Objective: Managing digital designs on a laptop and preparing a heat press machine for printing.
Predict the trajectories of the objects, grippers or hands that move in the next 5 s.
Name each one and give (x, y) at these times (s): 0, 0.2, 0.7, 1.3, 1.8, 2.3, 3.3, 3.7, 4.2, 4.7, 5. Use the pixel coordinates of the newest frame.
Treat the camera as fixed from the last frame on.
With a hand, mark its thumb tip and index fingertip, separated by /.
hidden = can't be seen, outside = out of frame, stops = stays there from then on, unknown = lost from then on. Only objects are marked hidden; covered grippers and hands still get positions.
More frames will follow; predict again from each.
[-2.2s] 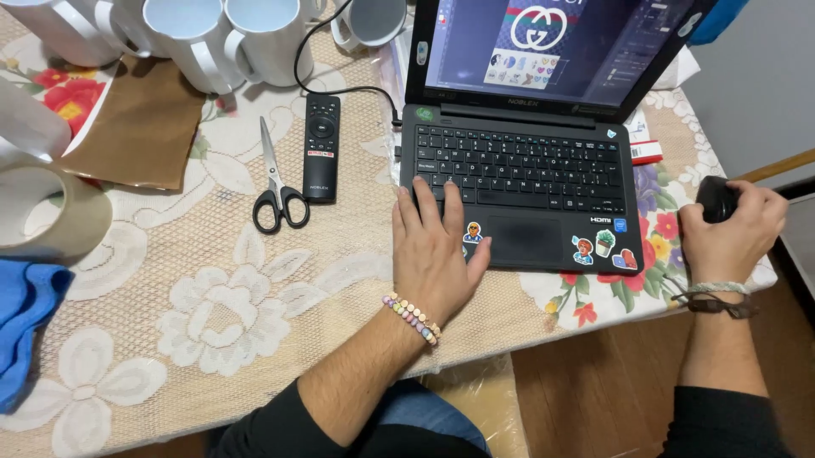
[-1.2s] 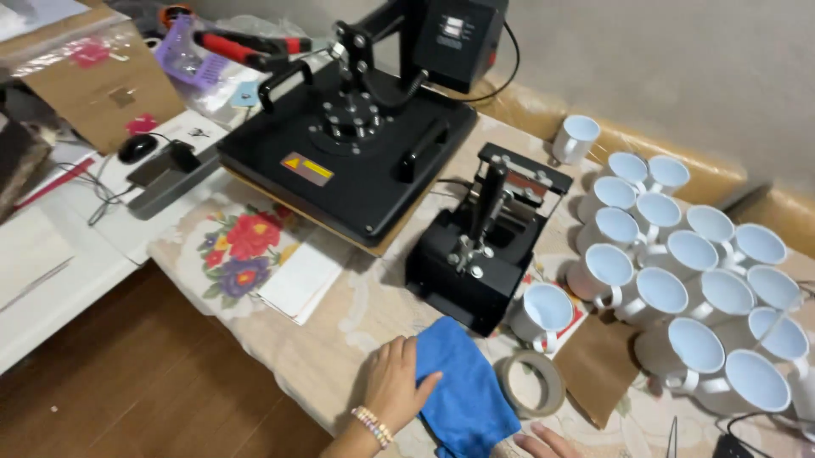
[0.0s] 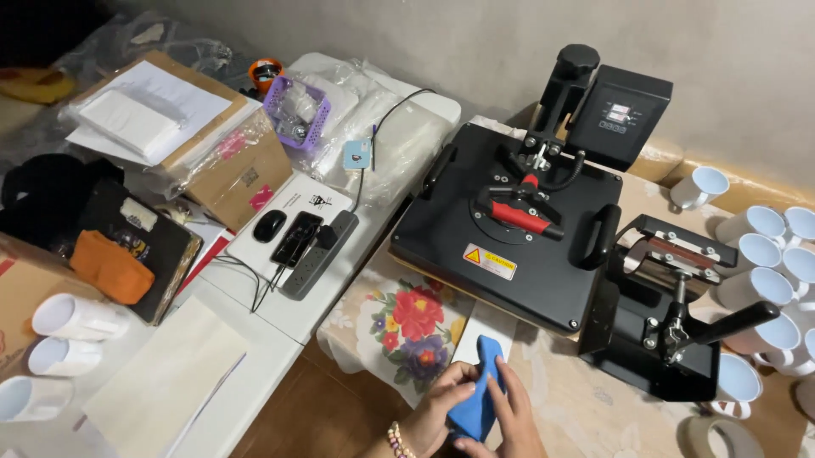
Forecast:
blue microfiber cloth: (476, 397) (498, 367) (567, 373) (557, 414) (568, 374) (542, 389) stops
red and black press lever handle: (520, 215) (520, 215) (520, 215) (520, 215) (520, 215) (504, 203) (510, 215) (497, 203) (495, 199) (496, 202) (505, 210)
left hand: (473, 385)/(478, 380) (497, 389)/(516, 378) (528, 358)/(535, 330) (489, 361)/(500, 352) (435, 164)/(429, 152) (442, 172)/(442, 141) stops
right hand: (458, 440)/(487, 370) (495, 399)/(512, 358) (624, 386)/(614, 369) (579, 415)/(598, 373) (556, 332)/(605, 317) (500, 199)/(494, 170) (508, 210)/(501, 182) (505, 182)/(491, 173) (498, 172)/(489, 173) (505, 183)/(490, 175) (514, 200)/(498, 178)

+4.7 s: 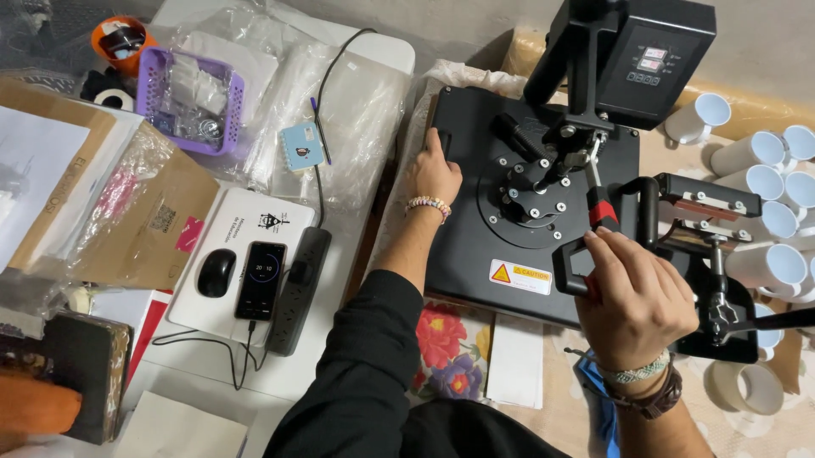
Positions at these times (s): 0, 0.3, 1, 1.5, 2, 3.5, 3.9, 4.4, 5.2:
black heat press upper platen: (528, 201) (528, 201) (528, 201) (531, 201) (526, 203) (417, 111) (416, 76) stops
red and black press lever handle: (611, 282) (618, 280) (653, 248) (737, 15) hidden outside outside outside outside
large brown teflon sheet: hidden hidden hidden hidden hidden (548, 226) (548, 226) (548, 226) (503, 225)
left hand: (447, 165)/(433, 131) (443, 165)/(433, 131) (437, 164)/(429, 130) (434, 163)/(428, 123) (438, 162)/(427, 121) (310, 194)/(289, 173) (301, 259)/(301, 253) (370, 253)/(373, 248) (408, 189)/(404, 186)
right hand: (617, 250)/(587, 236) (619, 260)/(591, 231) (620, 245)/(607, 211) (734, 21)/(692, 41) unknown

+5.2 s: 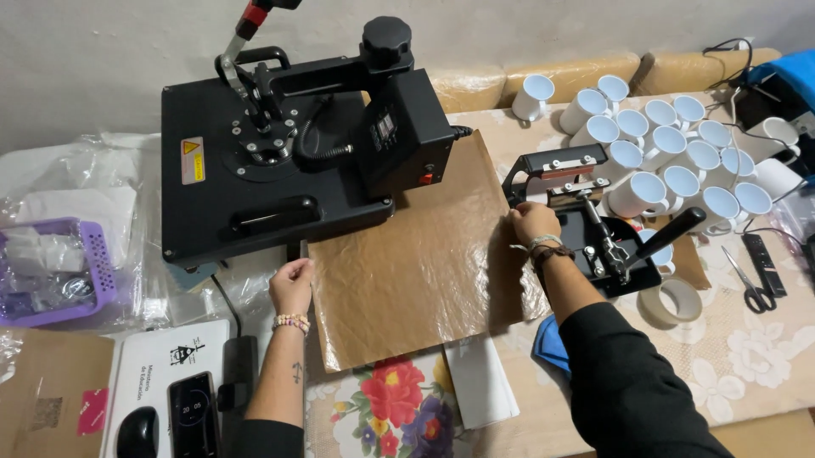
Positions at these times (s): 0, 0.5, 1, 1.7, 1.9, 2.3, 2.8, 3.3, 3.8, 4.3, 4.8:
large brown teflon sheet: (414, 261) (414, 261) (421, 267) (493, 241) (547, 301) (629, 441) (610, 360) (604, 363) stops
white rectangular transfer piece: hidden hidden hidden hidden (409, 236) (409, 236) (409, 236) (409, 236) (409, 236) (358, 257) (412, 310)
left hand: (313, 264)/(308, 262) (315, 255)/(309, 257) (311, 265)/(308, 266) (306, 302)/(301, 297) (331, 364)/(324, 359) (483, 457)/(476, 449) (496, 358)/(486, 346) (335, 393)/(333, 383) (313, 296)/(314, 297) (311, 270)/(304, 272) (345, 335)/(352, 329)
right hand: (511, 212)/(516, 211) (507, 211)/(510, 213) (520, 202)/(521, 204) (708, 190)/(704, 187) outside outside (715, 311)/(730, 296) (477, 219)/(481, 218) (451, 216)/(459, 219) (411, 236)/(417, 238) (460, 251)/(447, 281)

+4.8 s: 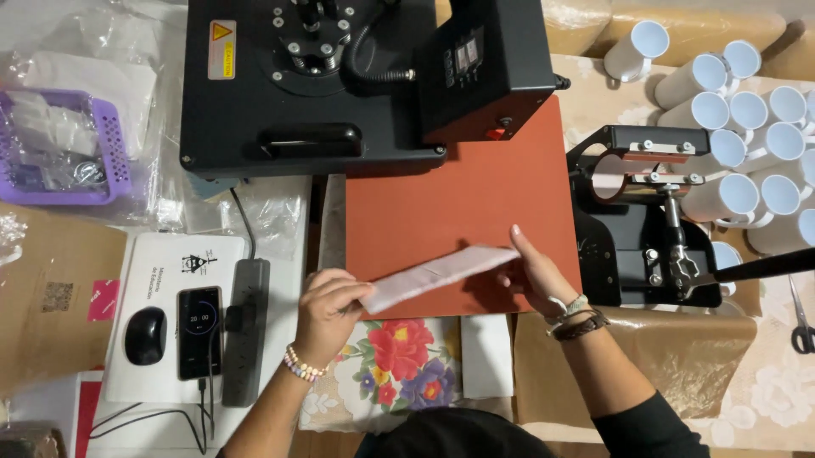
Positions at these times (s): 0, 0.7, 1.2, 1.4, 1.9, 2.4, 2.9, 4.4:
large brown teflon sheet: (630, 369) (630, 369) (630, 369) (630, 369) (630, 369) (630, 369) (619, 370) (554, 322)
white rectangular transfer piece: (439, 276) (460, 199) (455, 181) (457, 188) (460, 189) (460, 189) (460, 189) hidden
left hand: (364, 290)/(374, 287) (395, 232)/(400, 224) (432, 251)/(407, 216) (438, 254)/(412, 218) (461, 298)/(460, 272) (508, 426)/(532, 404) (496, 423)/(518, 411) (441, 385)/(430, 359)
right hand: (510, 225)/(484, 253) (521, 205)/(519, 208) (513, 188)/(514, 193) (513, 193)/(515, 199) (561, 289)/(566, 266) (738, 398)/(769, 382) (742, 393)/(756, 370) (743, 238)/(726, 215)

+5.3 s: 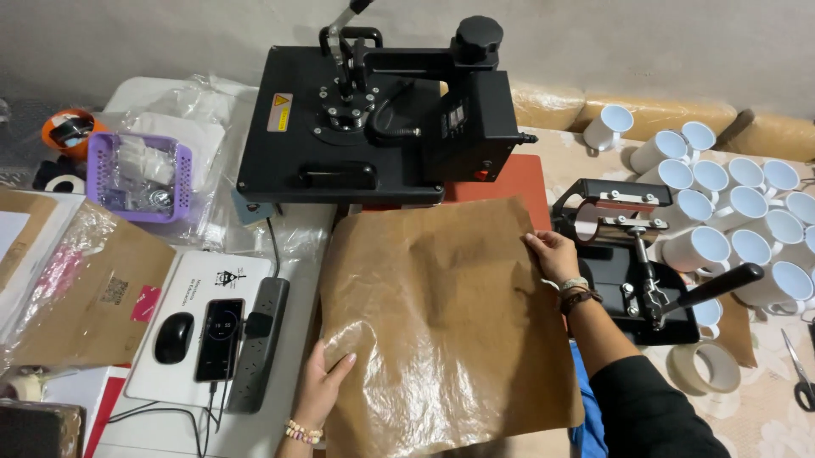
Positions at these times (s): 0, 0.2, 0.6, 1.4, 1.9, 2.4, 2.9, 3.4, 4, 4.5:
large brown teflon sheet: (446, 328) (441, 315) (451, 275) (446, 250) (447, 248) (449, 244) (454, 242) (456, 245) (449, 241) (449, 241)
left hand: (353, 353)/(347, 330) (349, 333)/(342, 307) (346, 292)/(335, 266) (343, 291)/(336, 273) (344, 315)/(335, 293) (352, 313)/(343, 289) (358, 312)/(348, 289) (359, 312)/(349, 291) (350, 234)/(333, 212) (344, 187)/(330, 156)
right hand: (525, 235)/(527, 237) (525, 225)/(527, 227) (538, 195)/(539, 198) (554, 262)/(565, 248) (553, 336)/(569, 326) (564, 327)/(578, 317) (568, 326)/(582, 319) (569, 329)/(583, 322) (562, 323)/(583, 315) (527, 330)/(532, 314)

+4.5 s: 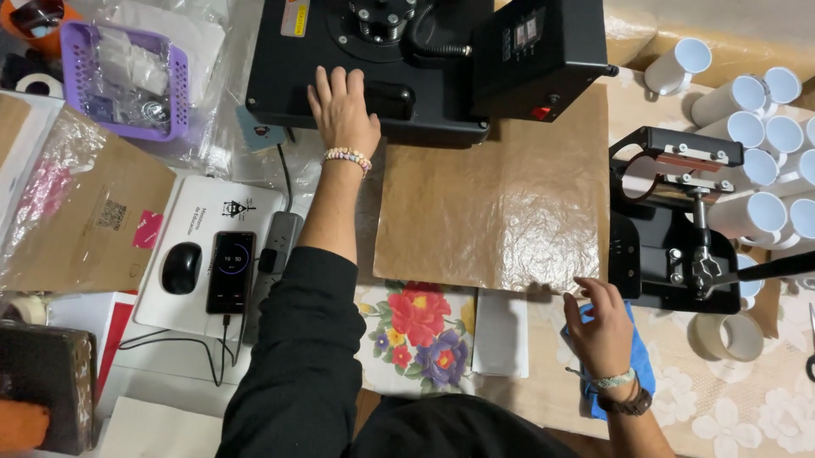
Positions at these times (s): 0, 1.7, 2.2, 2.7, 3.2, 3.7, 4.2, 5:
black heat press upper platen: (372, 51) (496, 174) (506, 170) (504, 172) stops
red and black press lever handle: hidden hidden hidden (712, 38) (595, 255) (595, 263) stops
left hand: (374, 119)/(362, 79) (413, 105)/(376, 72) (409, 132)/(393, 92) (401, 127)/(396, 87) (401, 130)/(397, 92) (409, 129)/(396, 94) (412, 134)/(399, 99) (408, 137)/(396, 97)

